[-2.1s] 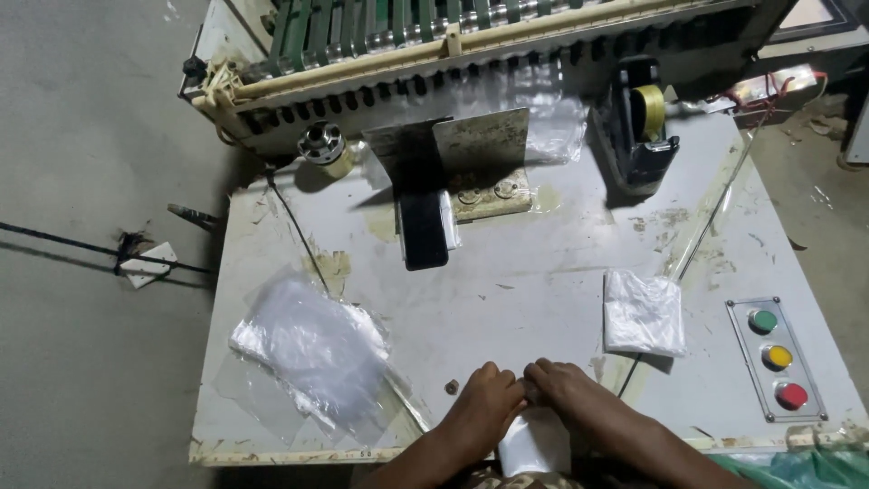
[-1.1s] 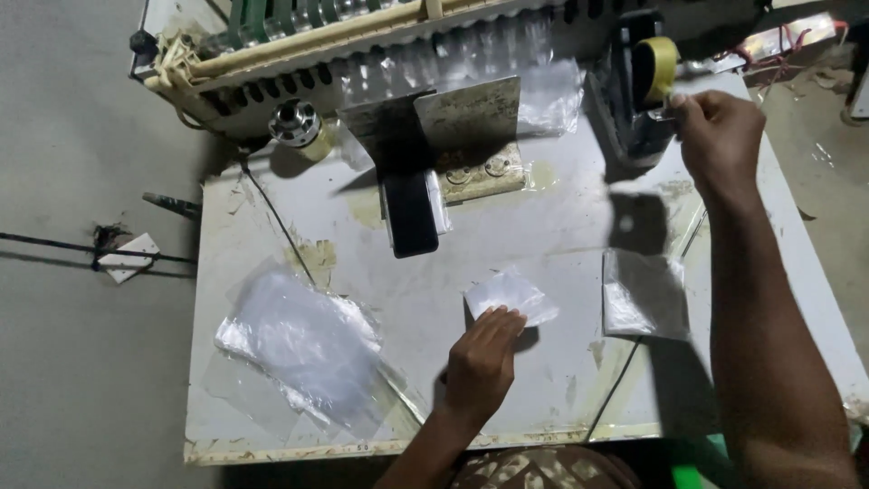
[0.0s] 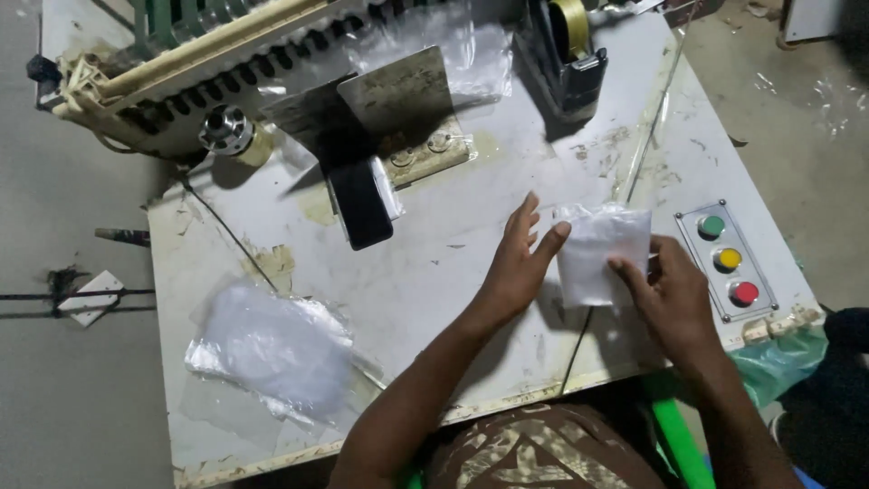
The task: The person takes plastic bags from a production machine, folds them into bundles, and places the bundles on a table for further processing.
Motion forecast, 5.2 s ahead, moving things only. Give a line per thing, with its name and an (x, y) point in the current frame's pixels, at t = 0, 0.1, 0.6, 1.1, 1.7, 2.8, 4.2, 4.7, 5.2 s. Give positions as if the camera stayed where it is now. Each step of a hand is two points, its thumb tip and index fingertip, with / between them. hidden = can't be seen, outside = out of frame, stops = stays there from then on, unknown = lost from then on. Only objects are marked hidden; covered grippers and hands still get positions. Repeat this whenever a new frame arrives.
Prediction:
folded plastic bag bundle: (603, 253) (597, 249) (686, 271) hidden hidden hidden hidden hidden hidden
stack of clear plastic bags: (472, 61) (472, 61) (472, 61) (472, 61) (472, 61) (472, 61) (472, 61) (472, 61) (491, 48)
left hand: (569, 229)/(545, 206) (588, 239)/(537, 223) (628, 256)/(620, 228) (511, 229)/(525, 220) (448, 221)/(463, 219) (460, 224)/(471, 232) (466, 238)/(472, 244) (469, 232)/(474, 245) (479, 231)/(482, 239)
right hand: (616, 263)/(632, 258) (603, 262)/(640, 243) (716, 289)/(714, 291) (763, 353)/(753, 376) (653, 152)/(647, 137) (511, 58)/(488, 64) (511, 66)/(491, 72) (511, 55)/(497, 80) (470, 25)/(480, 48)

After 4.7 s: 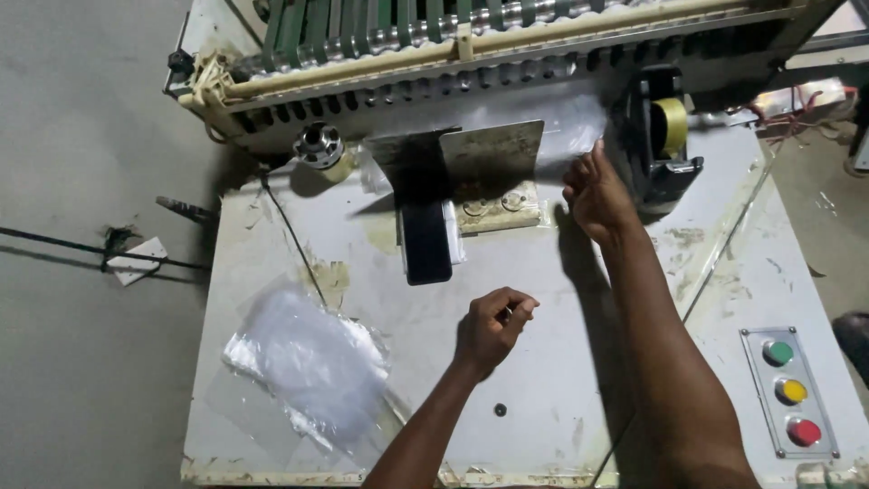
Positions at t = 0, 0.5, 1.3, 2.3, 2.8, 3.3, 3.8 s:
stack of clear plastic bags: (570, 129) (571, 121) (652, 304) (603, 383) (623, 292) (648, 297) (648, 297)
stack of clear plastic bags: hidden hidden (579, 198) (481, 404) (445, 368) (513, 380) (559, 377)
left hand: (531, 299)/(531, 311) (539, 300)/(540, 307) (608, 274)/(608, 264) (464, 381)/(447, 389) (414, 366)/(403, 384) (486, 365)/(491, 362) (535, 424)/(519, 419)
right hand: (598, 137)/(577, 155) (558, 98)/(559, 117) (699, 364)/(693, 318) (579, 367)/(582, 364) (656, 296)/(665, 302) (631, 353)/(606, 299) (559, 421)/(554, 400)

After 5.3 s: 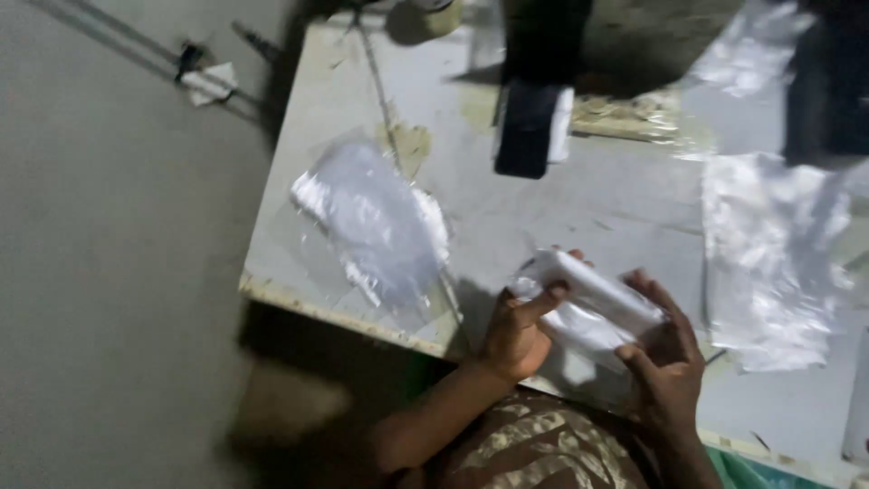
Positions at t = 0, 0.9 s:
stack of clear plastic bags: (587, 307) (480, 278)
left hand: (568, 292)/(574, 261) (406, 265)/(418, 252)
right hand: (617, 340)/(634, 287) (499, 285)/(502, 275)

